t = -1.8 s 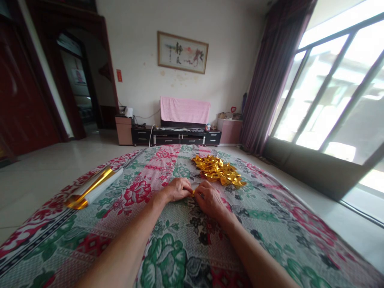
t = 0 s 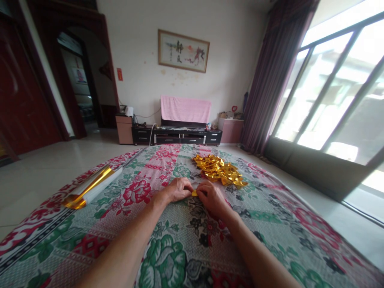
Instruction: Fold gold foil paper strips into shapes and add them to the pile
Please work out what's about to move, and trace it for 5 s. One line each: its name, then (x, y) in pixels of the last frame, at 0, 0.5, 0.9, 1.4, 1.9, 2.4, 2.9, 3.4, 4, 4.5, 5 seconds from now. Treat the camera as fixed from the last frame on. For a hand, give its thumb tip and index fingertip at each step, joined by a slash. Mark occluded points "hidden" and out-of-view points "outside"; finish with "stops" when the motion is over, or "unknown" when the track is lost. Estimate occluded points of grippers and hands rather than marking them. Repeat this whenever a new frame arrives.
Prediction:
right hand: (199, 192)/(197, 197) (200, 193)/(198, 196) (198, 193)/(195, 196) (195, 192)/(196, 196) (205, 191)/(199, 190) (201, 189)/(197, 188) (204, 189)/(200, 189) (203, 189)/(197, 187) (195, 197)/(188, 193) (190, 196)/(192, 202) (190, 195)/(190, 199)

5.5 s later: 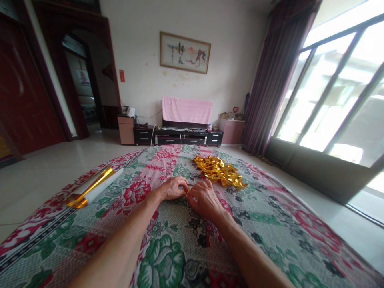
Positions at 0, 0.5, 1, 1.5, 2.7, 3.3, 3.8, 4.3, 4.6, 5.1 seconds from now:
right hand: (189, 195)/(190, 200) (197, 193)/(194, 196) (201, 197)/(192, 198) (200, 197)/(193, 198) (201, 197)/(193, 199) (202, 197)/(194, 198) (202, 197)/(194, 198) (201, 199)/(191, 197) stops

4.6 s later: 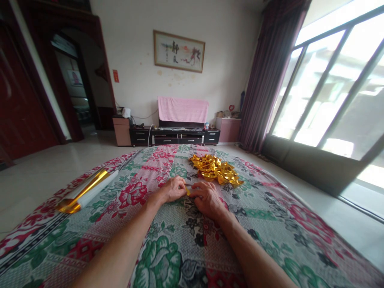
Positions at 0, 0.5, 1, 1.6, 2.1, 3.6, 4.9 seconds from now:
right hand: (198, 198)/(189, 198) (196, 200)/(190, 202) (195, 198)/(186, 198) (193, 199)/(181, 194) (193, 201)/(181, 193) (201, 190)/(199, 195) (196, 190)/(192, 192)

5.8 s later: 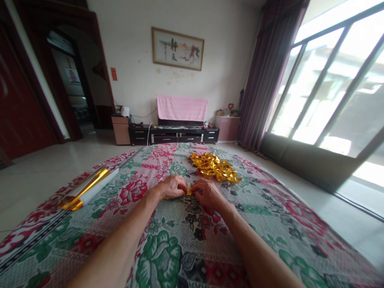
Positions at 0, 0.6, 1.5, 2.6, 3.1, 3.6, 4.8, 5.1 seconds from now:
left hand: (184, 192)/(187, 194) (184, 189)/(186, 193) (184, 183)/(189, 181) (184, 184)/(188, 185) (183, 185)/(187, 186) (185, 184)/(187, 187) (189, 183)/(190, 185) (188, 180)/(189, 183)
right hand: (199, 193)/(192, 193) (197, 193)/(192, 193) (197, 187)/(192, 186) (196, 185)/(194, 189) (195, 186)/(193, 190) (194, 186)/(192, 189) (195, 183)/(190, 188) (195, 182)/(190, 182)

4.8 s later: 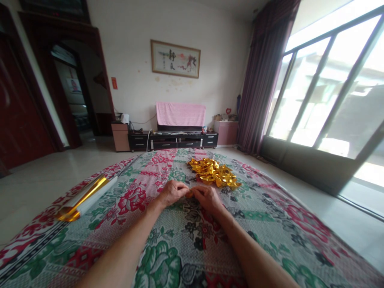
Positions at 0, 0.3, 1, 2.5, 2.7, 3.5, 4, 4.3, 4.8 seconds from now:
small folded gold foil piece: (189, 194) (188, 192) (187, 194) (188, 192) (188, 192) (188, 195) (190, 187) (190, 184) (189, 188)
left hand: (188, 190)/(190, 192) (187, 187)/(188, 190) (187, 190)/(189, 191) (186, 189)/(186, 190) (185, 189)/(186, 190) (189, 190)/(188, 193) (186, 181)/(186, 184) (187, 180)/(186, 181) (188, 184)/(188, 186)

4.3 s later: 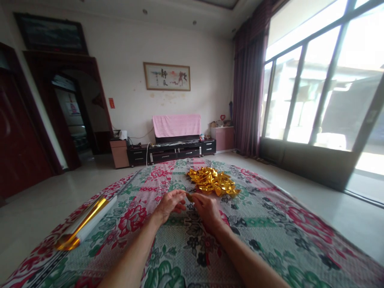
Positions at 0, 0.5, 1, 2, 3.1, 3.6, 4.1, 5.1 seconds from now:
left hand: (185, 193)/(185, 193) (187, 197)/(188, 199) (188, 201)/(190, 199) (190, 199)/(193, 197) (188, 199)/(192, 196) stops
right hand: (194, 198)/(192, 205) (192, 200)/(188, 201) (194, 201)/(190, 197) (200, 200)/(192, 195) stops

